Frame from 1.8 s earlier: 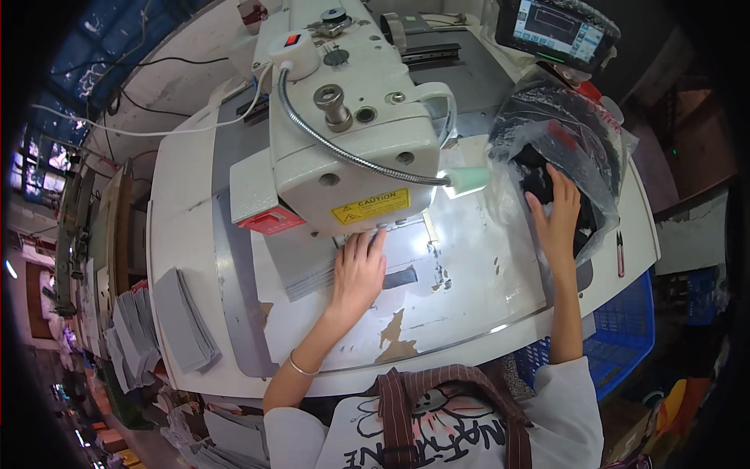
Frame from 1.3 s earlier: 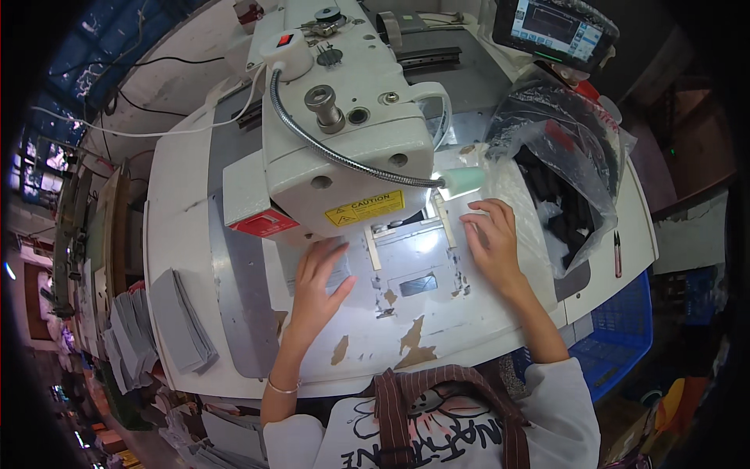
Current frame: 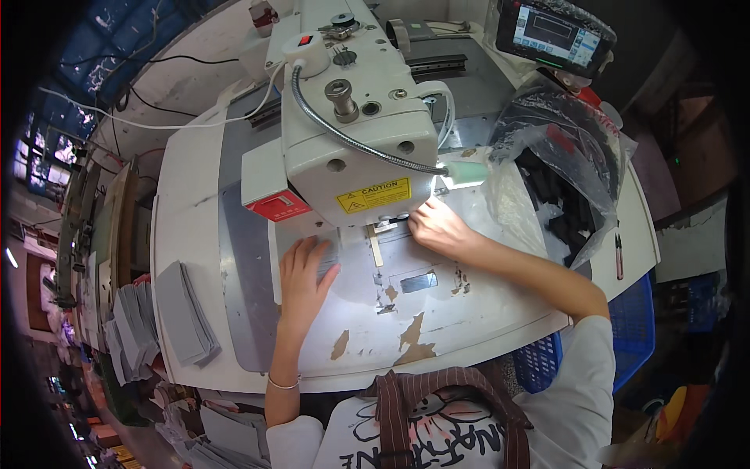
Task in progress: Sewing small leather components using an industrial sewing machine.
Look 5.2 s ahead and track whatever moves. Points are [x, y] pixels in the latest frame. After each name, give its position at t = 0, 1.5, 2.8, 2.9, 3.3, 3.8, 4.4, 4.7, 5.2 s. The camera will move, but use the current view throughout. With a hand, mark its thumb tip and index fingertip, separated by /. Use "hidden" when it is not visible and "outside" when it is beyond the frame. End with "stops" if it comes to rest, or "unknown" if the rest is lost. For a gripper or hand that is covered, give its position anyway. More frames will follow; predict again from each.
grey leather panel: [401, 242] [385, 327] stops
grey leather panel: hidden [297, 218] [403, 248] [405, 247] [409, 249] [410, 246] stops
left hand: [334, 270]/[325, 241] [302, 258]/[305, 243] [376, 273]/[380, 260] [379, 275]/[381, 260] [377, 277]/[380, 263] [378, 286]/[382, 279] [407, 293]/[412, 285] [407, 278]/[407, 264] [415, 276]/[410, 259]
right hand: [421, 225]/[419, 217] [319, 253]/[313, 233] [428, 258]/[421, 227] [433, 253]/[430, 224] [452, 245]/[448, 232] [530, 186]/[537, 176] [549, 184]/[551, 185] [547, 190]/[550, 192] [542, 192]/[545, 187]

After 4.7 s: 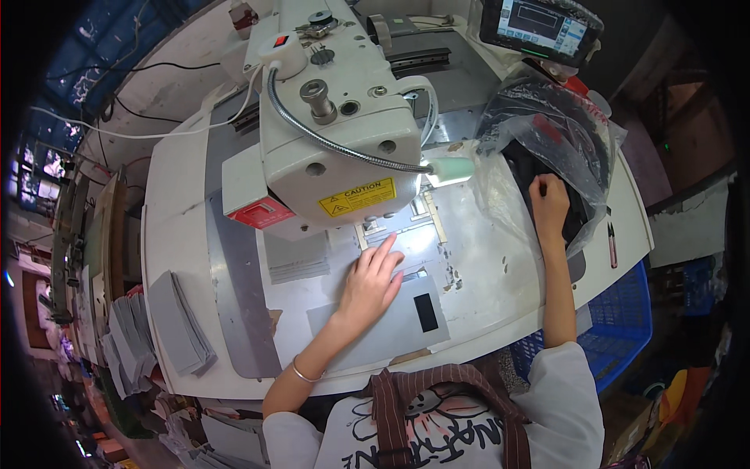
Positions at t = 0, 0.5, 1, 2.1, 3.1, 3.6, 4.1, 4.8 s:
grey leather panel: [402, 240] [404, 240] [400, 238] [409, 234] [396, 230] [410, 240] [376, 249] [393, 244]
black fabric strip: hidden [530, 173] [446, 226] [398, 215] [388, 215] [400, 216] [372, 225] [389, 216]
left hand: [399, 275]/[398, 261] [407, 272]/[401, 255] [409, 274]/[405, 256] [402, 246]/[396, 216] [377, 248]/[377, 220] [396, 258]/[401, 225] [331, 269]/[319, 238] [347, 269]/[345, 255]
right hand: [537, 180]/[540, 182] [532, 182]/[535, 178] [456, 224]/[448, 213] [419, 241]/[414, 216] [424, 212]/[415, 204] [419, 328]/[403, 310] [401, 320]/[388, 307] [411, 226]/[406, 216]

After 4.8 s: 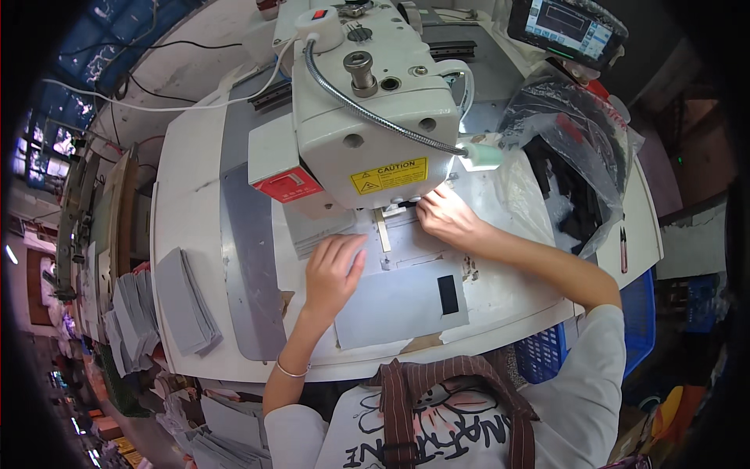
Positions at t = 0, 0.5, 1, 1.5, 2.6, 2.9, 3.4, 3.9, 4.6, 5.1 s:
grey leather panel: [409, 232] [421, 274] [389, 312] stops
grey leather panel: hidden hidden hidden [300, 209] [409, 233] [416, 231] [415, 233] [413, 232] [420, 231] [419, 232]
black fabric strip: [407, 204] [480, 288] [459, 298] [437, 308] stops
black fabric strip: hidden hidden hidden hidden hidden hidden [544, 174] [414, 207] stops
left hand: [362, 254]/[362, 240] [368, 290]/[378, 276] [335, 258]/[323, 239] [315, 248]/[316, 232] [379, 257]/[383, 248] [379, 260]/[385, 248] [375, 270]/[382, 262] [393, 253]/[397, 238] [402, 243]/[409, 207] [399, 238]/[409, 206]
right hand: [428, 216]/[424, 205] [506, 284]/[496, 281] [425, 327]/[404, 306] [340, 244]/[325, 225] [439, 245]/[429, 220] [456, 231]/[452, 209] [541, 180]/[545, 179] [408, 201]/[418, 204] [431, 234]/[427, 206] [434, 234]/[424, 209]

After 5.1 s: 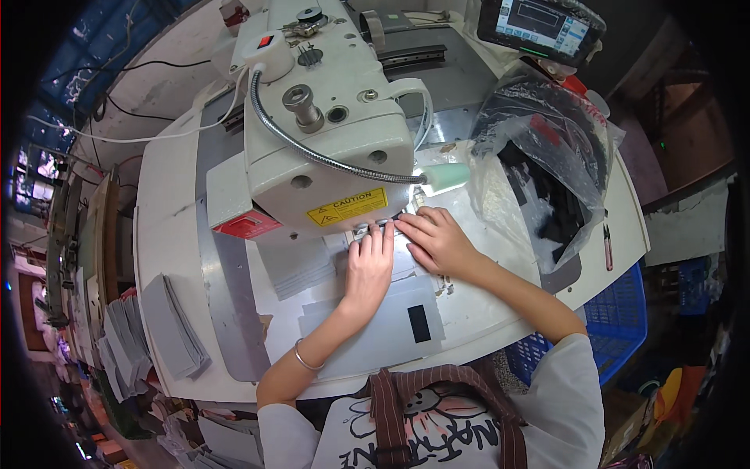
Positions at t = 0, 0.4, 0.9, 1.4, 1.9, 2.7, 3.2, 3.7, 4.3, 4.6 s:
grey leather panel: [397, 246] [379, 247] [402, 237] [387, 244] [370, 250] [404, 279] [382, 321] [386, 327] stops
grey leather panel: hidden hidden hidden hidden hidden hidden hidden [262, 233] [375, 238] [380, 251]
black fabric strip: [387, 222] [370, 227] [388, 221] [369, 228] [369, 228] [437, 294] [435, 308] [434, 320] stops
left hand: [378, 253]/[386, 221] [358, 258]/[365, 226] [381, 256]/[391, 223] [370, 273]/[379, 245] [299, 267]/[285, 240] [360, 274]/[373, 256] [331, 311]/[320, 290] [296, 255]/[293, 242] [292, 256]/[290, 244] [352, 271]/[354, 257]
right hand: [413, 247]/[400, 223] [405, 236]/[398, 227] [413, 329]/[394, 313] [395, 331]/[378, 317] [400, 297]/[394, 289] [469, 289]/[456, 287] [414, 344]/[388, 323] [314, 254]/[297, 233] [416, 261]/[408, 233] [414, 250]/[405, 222]

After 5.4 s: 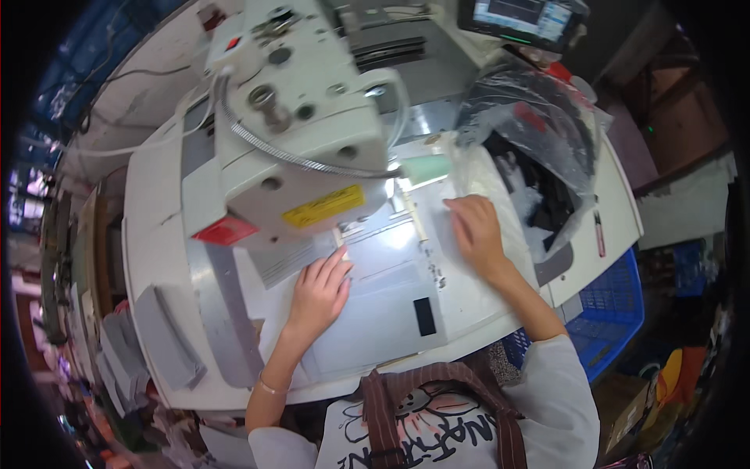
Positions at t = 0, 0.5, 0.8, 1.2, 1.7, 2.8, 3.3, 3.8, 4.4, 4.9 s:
grey leather panel: [381, 246] [386, 243] [386, 243] [386, 243] [386, 243] [368, 244] [382, 233] [370, 238] [393, 229] [390, 248]
black fabric strip: hidden hidden hidden [513, 185] [396, 249] [354, 224] [375, 214] [379, 213] [383, 211] [385, 223]
left hand: [345, 283]/[347, 267] [347, 286]/[351, 273] [349, 287]/[352, 277] [391, 274]/[399, 259] [381, 245]/[374, 246] [361, 249]/[366, 220] [353, 256]/[359, 226] [341, 258]/[341, 222] [377, 256]/[381, 227] [479, 251]/[480, 209]
right hand: [449, 223]/[448, 203] [493, 150]/[499, 132] [485, 161]/[486, 161] [492, 197]/[495, 186] [484, 229]/[487, 219] [391, 244]/[383, 219] [465, 197]/[460, 178] [527, 165]/[533, 130] [503, 159]/[509, 130] [483, 107]/[490, 98]

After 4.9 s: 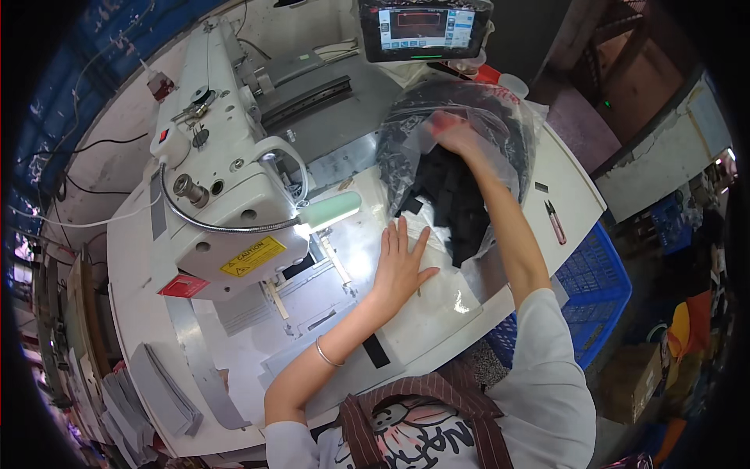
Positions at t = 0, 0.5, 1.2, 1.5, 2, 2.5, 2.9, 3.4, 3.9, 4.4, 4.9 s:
grey leather panel: [308, 287] [308, 287] [308, 287] [308, 287] [304, 289] [315, 292] [329, 304] [337, 360] [332, 368] stops
grey leather panel: hidden hidden hidden hidden hidden hidden hidden hidden [268, 290] [281, 290] [327, 278]
black fabric strip: [298, 267] [298, 267] [298, 267] [298, 267] [295, 268] [302, 270] [350, 317] [364, 340] [374, 356] stops
clear plastic bag of black strips: [457, 170] [454, 179] [448, 168] [442, 166] [432, 177] stops
left hand: [437, 269]/[430, 229] [411, 268]/[406, 246] [406, 271]/[417, 254] [353, 322]/[356, 308] [363, 350]/[365, 322] [323, 311]/[327, 296] [307, 311]/[316, 298] [342, 389]/[329, 372] [254, 308]/[255, 291] [243, 296]/[238, 278] [271, 309]/[275, 299]
right hand: [424, 128]/[432, 117] [437, 191]/[449, 148] [448, 196]/[460, 183] [423, 229]/[426, 189] [343, 264]/[337, 258] [342, 261]/[335, 249] [389, 307]/[387, 303] [372, 363]/[341, 348] [315, 310]/[291, 299] [320, 299]/[296, 283] [349, 289]/[338, 255]

